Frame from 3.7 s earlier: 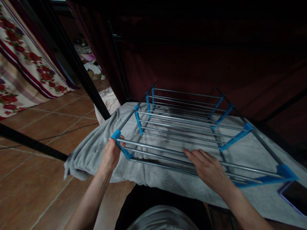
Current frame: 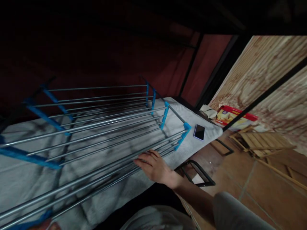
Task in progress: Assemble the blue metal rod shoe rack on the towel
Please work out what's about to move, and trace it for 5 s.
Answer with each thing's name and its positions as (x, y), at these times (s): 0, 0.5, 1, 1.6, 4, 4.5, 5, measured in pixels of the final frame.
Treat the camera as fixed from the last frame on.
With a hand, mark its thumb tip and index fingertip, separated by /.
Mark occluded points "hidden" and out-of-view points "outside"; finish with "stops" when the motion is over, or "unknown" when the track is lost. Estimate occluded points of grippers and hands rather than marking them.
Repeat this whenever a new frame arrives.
blue metal rod shoe rack: (113, 133) (115, 129) (117, 128) (117, 129) (118, 129) (118, 128) (115, 136)
right hand: (142, 166)/(134, 163) (192, 138)/(187, 136) (189, 129)/(180, 134) (191, 128)/(180, 136) (188, 135)/(180, 137) (179, 142)/(178, 139) (179, 143)/(179, 140)

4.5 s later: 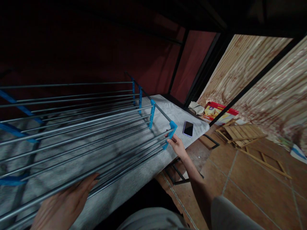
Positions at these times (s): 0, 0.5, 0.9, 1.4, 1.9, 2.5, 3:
blue metal rod shoe rack: (98, 131) (94, 140) (93, 142) (93, 141) (76, 150) (94, 142) (95, 143)

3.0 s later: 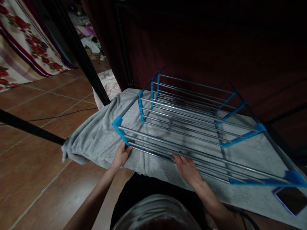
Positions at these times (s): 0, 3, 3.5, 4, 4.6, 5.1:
blue metal rod shoe rack: (182, 126) (185, 119) (186, 120) (181, 123) (182, 125) (183, 126)
left hand: (132, 147)/(132, 143) (172, 160)/(175, 160) (171, 161)/(175, 161) (173, 164)/(176, 161) (126, 153)/(127, 152) (115, 132)/(128, 135)
right hand: (175, 161)/(171, 156) (233, 186)/(232, 178) (232, 184)/(231, 181) (232, 186)/(230, 178) (179, 167)/(173, 158) (171, 164)/(166, 160)

